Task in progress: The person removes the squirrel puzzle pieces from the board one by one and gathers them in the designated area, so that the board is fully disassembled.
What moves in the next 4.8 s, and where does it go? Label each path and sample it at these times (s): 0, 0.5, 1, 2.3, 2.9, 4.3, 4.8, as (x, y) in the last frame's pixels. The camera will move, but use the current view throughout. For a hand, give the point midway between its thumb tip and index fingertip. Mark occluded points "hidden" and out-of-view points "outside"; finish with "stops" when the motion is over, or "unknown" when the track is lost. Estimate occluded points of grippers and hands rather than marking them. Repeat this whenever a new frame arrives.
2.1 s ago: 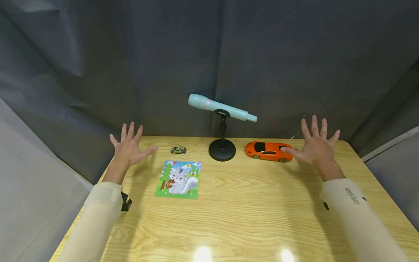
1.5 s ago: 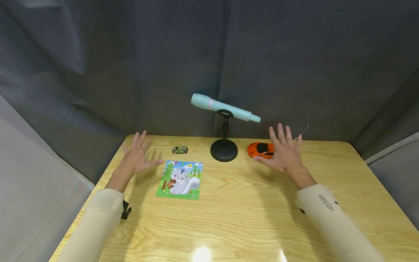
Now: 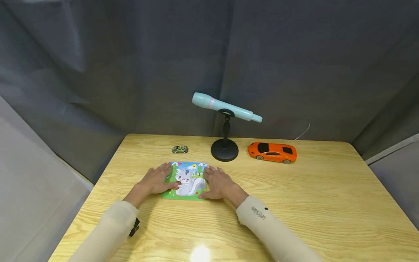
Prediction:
squirrel puzzle board: (186, 180) (202, 183) (223, 186) (244, 192) stops
puzzle piece with sun and small trees: (200, 170) (215, 172) (236, 176) (256, 180) stops
puzzle piece with blue sky and squirrel ear: (188, 169) (203, 170) (223, 174) (244, 178) hidden hidden hidden
puzzle piece with green treetop: (175, 170) (190, 172) (210, 175) hidden hidden hidden hidden
puzzle piece with white squirrel tail: (199, 180) (215, 183) (236, 187) (258, 192) stops
puzzle piece with squirrel face: (186, 180) (202, 182) (223, 186) (244, 191) stops
left hand: (183, 173) (197, 178) (214, 183) (242, 183) (259, 180) (262, 181) (262, 177)
right hand: (208, 183) (224, 186) (245, 190) (265, 196) (267, 202) stops

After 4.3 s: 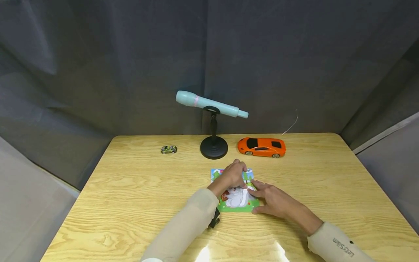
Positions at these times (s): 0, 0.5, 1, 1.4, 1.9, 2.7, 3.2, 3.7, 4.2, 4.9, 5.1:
puzzle piece with sun and small trees: (247, 177) (247, 177) (245, 178) (241, 177) (215, 173) (194, 174) stops
left hand: (252, 178) (251, 174) (250, 169) (247, 168) (221, 164) (202, 167) (201, 167) (209, 163) (231, 169) (243, 178) (243, 180)

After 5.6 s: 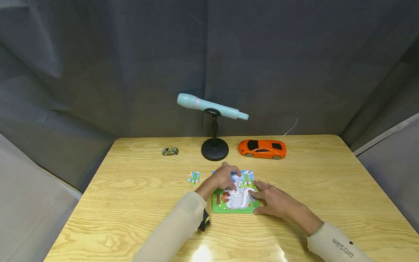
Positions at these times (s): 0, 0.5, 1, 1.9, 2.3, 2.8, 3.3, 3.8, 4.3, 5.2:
puzzle piece with blue sky and squirrel ear: (235, 178) (234, 176) (234, 176) (220, 174) (200, 174) (179, 173) (179, 176) stops
left hand: (244, 180) (241, 177) (236, 170) (224, 167) (206, 166) (185, 167) (184, 169) (188, 167) (211, 167) (232, 183)

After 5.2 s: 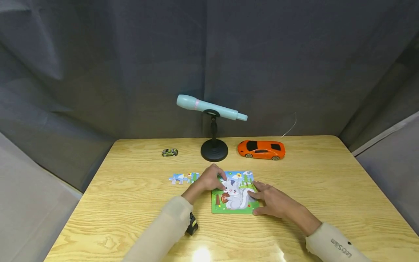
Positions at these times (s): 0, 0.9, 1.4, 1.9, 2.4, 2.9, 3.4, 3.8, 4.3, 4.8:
puzzle piece with green treetop: (221, 179) (221, 178) (221, 181) (209, 176) (184, 172) (165, 175) (162, 177) stops
left hand: (231, 183) (230, 179) (227, 173) (213, 168) (189, 165) (172, 167) (169, 170) (171, 169) (190, 163) (222, 167)

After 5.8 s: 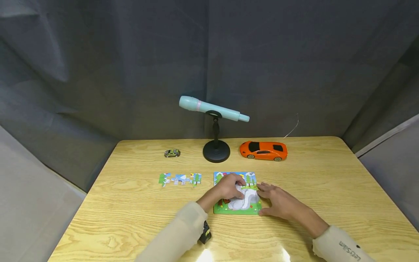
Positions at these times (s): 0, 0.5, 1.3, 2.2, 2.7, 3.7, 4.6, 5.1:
puzzle piece with white squirrel tail: (250, 192) (250, 192) (248, 191) (229, 184) (206, 184) (192, 195) stops
left hand: (250, 190) (250, 190) (250, 184) (231, 176) (210, 176) (197, 187) (229, 181) (238, 183)

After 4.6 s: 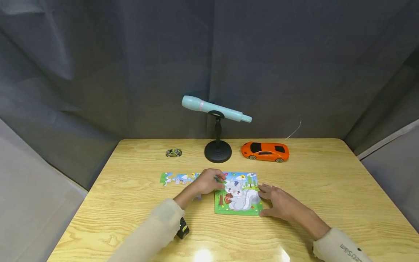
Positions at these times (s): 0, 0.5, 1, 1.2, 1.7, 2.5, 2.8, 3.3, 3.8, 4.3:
puzzle piece with squirrel face: (237, 192) (237, 192) (237, 192) (237, 192) (236, 190) (228, 187) (214, 186) (189, 187) (178, 191) (178, 194)
left hand: (230, 182) (240, 183) (242, 189) (242, 188) (241, 181) (233, 176) (220, 174) (196, 176) (186, 181) (186, 183)

